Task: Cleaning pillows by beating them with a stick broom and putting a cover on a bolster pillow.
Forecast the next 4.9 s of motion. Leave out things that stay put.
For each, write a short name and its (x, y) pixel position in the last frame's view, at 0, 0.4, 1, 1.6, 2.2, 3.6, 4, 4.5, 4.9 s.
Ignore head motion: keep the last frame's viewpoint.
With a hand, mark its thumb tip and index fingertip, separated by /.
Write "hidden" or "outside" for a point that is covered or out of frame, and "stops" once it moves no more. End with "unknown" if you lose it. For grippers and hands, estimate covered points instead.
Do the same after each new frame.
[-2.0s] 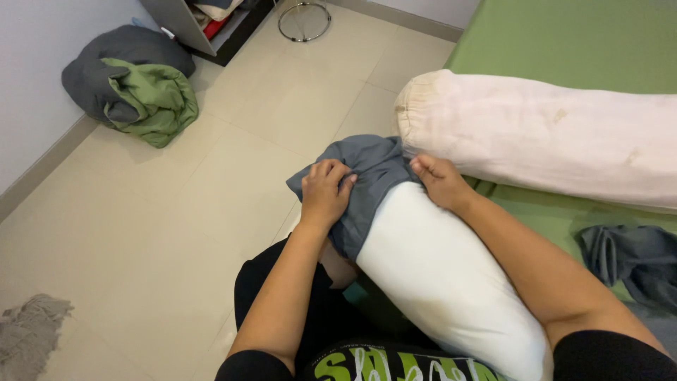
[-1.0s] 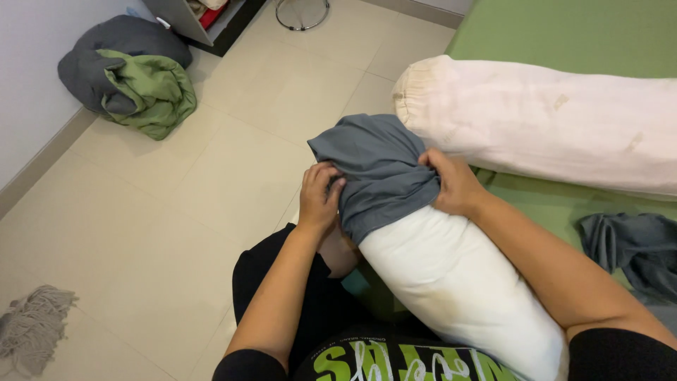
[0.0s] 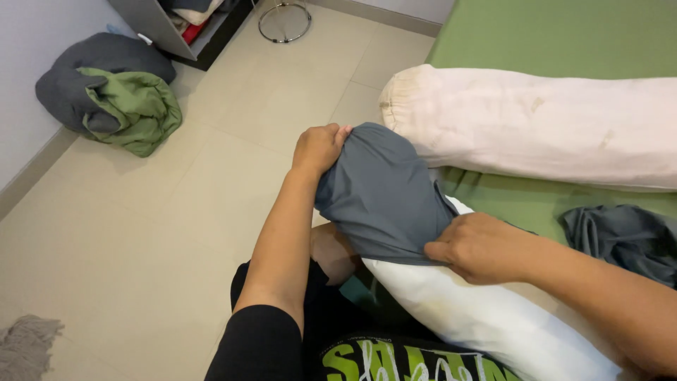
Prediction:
white bolster pillow: (465, 296) (482, 279) (477, 276) (566, 271) (519, 228) (448, 275) (469, 294) (436, 282) (438, 276)
gray bolster cover: (383, 196) (386, 190) (357, 203) (414, 142) (407, 88) (359, 187) (341, 187) (346, 210) (349, 220)
left hand: (350, 127)/(337, 141) (352, 91)/(338, 106) (288, 122)/(280, 150) (288, 55)/(285, 78) (425, 172)/(404, 128) (368, 157)/(363, 135) (226, 100)/(221, 104) (316, 153)/(319, 151) (297, 162)/(304, 153)
right hand: (445, 265)/(444, 260) (418, 281)/(425, 274) (442, 194)/(437, 190) (527, 162)/(518, 136) (480, 155)/(494, 115) (395, 205)/(384, 173) (431, 235)/(427, 226) (328, 261)/(325, 256) (349, 172)/(347, 149)

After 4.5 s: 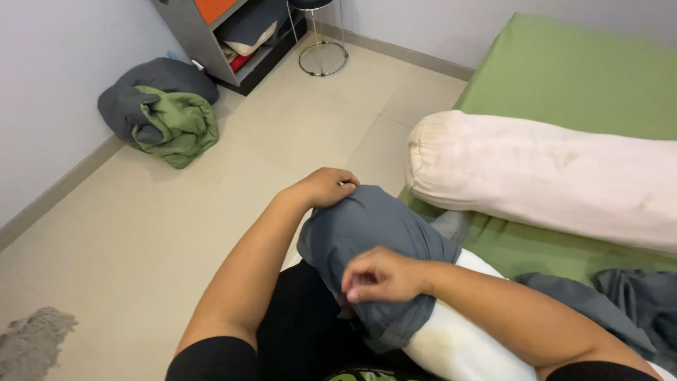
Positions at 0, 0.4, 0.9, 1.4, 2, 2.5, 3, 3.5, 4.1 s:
white bolster pillow: (465, 328) (468, 323) (480, 314) (467, 316) (473, 322) (498, 333) (487, 328) (485, 324) (511, 349)
gray bolster cover: (376, 243) (378, 254) (403, 251) (398, 244) (401, 245) (411, 258) (409, 245) (416, 242) (409, 263)
left hand: (351, 185)/(354, 184) (332, 192)/(338, 185) (350, 176)/(349, 176) (342, 194)/(340, 187) (391, 256)/(385, 251) (368, 235)/(377, 216) (366, 232)/(365, 227) (379, 271)/(374, 268) (374, 208)/(362, 186)
right hand: (359, 294)/(356, 288) (383, 206)/(381, 185) (380, 189)/(371, 179) (398, 158)/(399, 165) (415, 188)/(402, 169) (414, 254)/(413, 235) (446, 205)/(422, 189) (449, 192)/(441, 183) (468, 303)/(427, 235)

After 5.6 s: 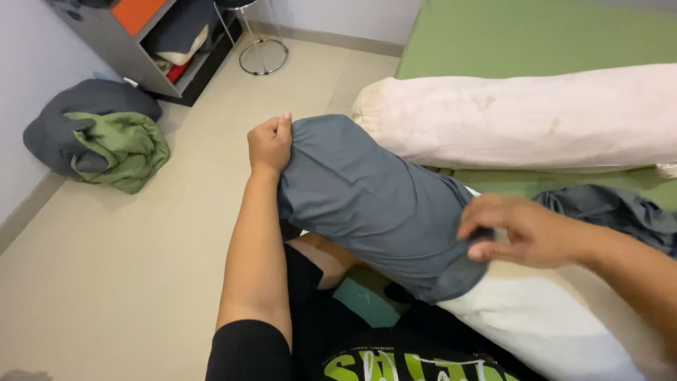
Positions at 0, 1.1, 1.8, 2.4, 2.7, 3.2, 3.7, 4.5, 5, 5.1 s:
white bolster pillow: (502, 286) (492, 242) (508, 260) (480, 256) (476, 272) (463, 276) (468, 267) (460, 264) (450, 265) (447, 266)
gray bolster cover: (376, 206) (354, 175) (394, 207) (377, 206) (406, 235) (410, 246) (417, 239) (411, 230) stops
left hand: (285, 110)/(284, 131) (390, 210)/(376, 197) (367, 167)/(361, 156) (339, 169)/(332, 151) (313, 152)/(310, 151) (313, 174)/(314, 175) (373, 176)/(367, 178) (363, 215)/(357, 214) (321, 186)/(316, 172) (320, 187)/(317, 180)
right hand: (469, 250)/(467, 227) (420, 210)/(410, 198) (487, 240)/(482, 228) (411, 189)/(426, 176) (449, 242)/(465, 213) (356, 174)/(351, 160) (364, 174)/(352, 152) (385, 162)/(367, 146) (383, 158)/(389, 161) (380, 174)/(385, 163)

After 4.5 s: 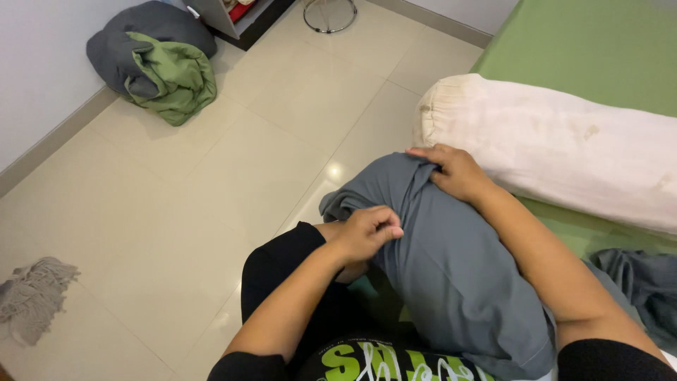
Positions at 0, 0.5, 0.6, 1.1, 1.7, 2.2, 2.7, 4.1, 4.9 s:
white bolster pillow: (497, 312) (486, 311) (483, 311) (485, 311) (493, 311) (505, 313) (502, 324) (567, 333) (614, 142)
gray bolster cover: (450, 259) (446, 259) (444, 260) (446, 261) (458, 268) (468, 265) (454, 261) (446, 252) (485, 161)
left hand: (400, 233)/(394, 230) (361, 192)/(359, 175) (360, 192)/(359, 183) (359, 187)/(360, 183) (378, 184)/(380, 178) (397, 162)/(391, 154) (416, 178)/(411, 177) (378, 166)/(372, 155) (369, 170)/(367, 162)
right hand: (436, 177)/(420, 155) (435, 174)/(441, 177) (428, 190)/(436, 180) (429, 169)/(417, 166) (424, 170)/(429, 161) (451, 155)/(457, 157) (434, 164)/(423, 157) (593, 307)/(622, 307) (455, 197)/(495, 167)

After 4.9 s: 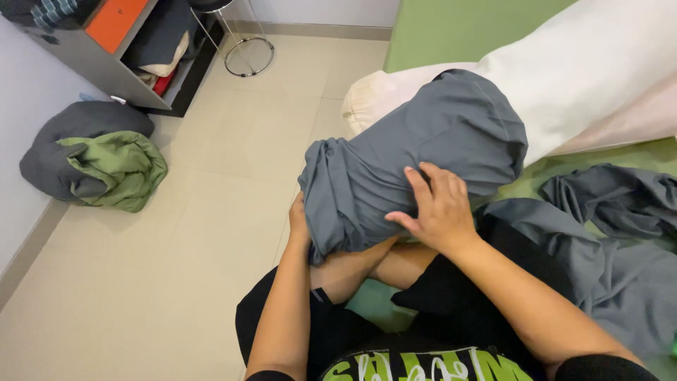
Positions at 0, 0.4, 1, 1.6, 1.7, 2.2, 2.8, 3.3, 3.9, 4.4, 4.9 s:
white bolster pillow: (508, 111) (520, 119) (541, 121) (550, 154) (556, 160) (534, 186) (539, 199) (574, 188) (601, 185) (511, 194) (512, 184)
gray bolster cover: (413, 159) (425, 161) (425, 173) (420, 185) (418, 190) (415, 206) (422, 216) (453, 210) (474, 194) (389, 207) (430, 201)
left hand: (319, 198)/(315, 190) (329, 193)/(321, 182) (327, 198)/(313, 197) (338, 223)/(330, 225) (342, 223)/(335, 230) (320, 242)/(318, 234) (360, 236)/(348, 207) (364, 267)/(354, 258) (379, 207)/(392, 181) (303, 187)/(300, 179) (299, 187)/(299, 185)
right hand: (393, 205)/(414, 167) (419, 177)/(426, 177) (468, 142)/(495, 128) (469, 134)/(491, 126) (453, 150)/(469, 142) (488, 166)/(506, 157) (556, 146)/(573, 152) (607, 120)/(614, 127) (594, 207)/(614, 194) (551, 174)/(565, 179) (628, 183)/(620, 188)

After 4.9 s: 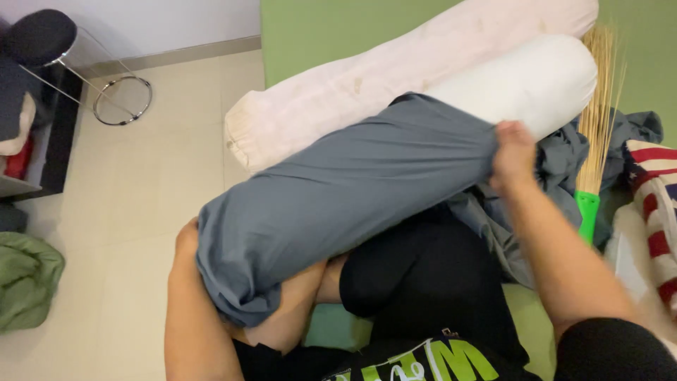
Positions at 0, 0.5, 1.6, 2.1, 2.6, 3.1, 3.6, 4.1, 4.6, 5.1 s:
white bolster pillow: (402, 159) (406, 160) (366, 209) (350, 232) (355, 234) (378, 232) (407, 254) (359, 260) (341, 261) (339, 267)
gray bolster cover: (338, 196) (338, 197) (217, 239) (202, 217) (214, 241) (295, 222) (380, 247) (328, 248) (316, 250) (314, 255)
left hand: (209, 222)/(210, 219) (204, 234)/(202, 225) (277, 223)/(258, 201) (311, 200)/(304, 190) (311, 245)/(310, 238) (145, 233)/(142, 226) (218, 207)/(223, 195) (201, 227)/(204, 228) (205, 235)/(203, 239) (202, 232)/(200, 235)
right hand: (486, 132)/(482, 138) (426, 106)/(437, 103) (303, 189)/(303, 159) (313, 215)/(322, 202) (305, 210)/(286, 178) (414, 193)/(406, 182) (286, 221)/(280, 199) (254, 203)/(248, 186) (220, 188)/(206, 184) (225, 184)/(222, 183)

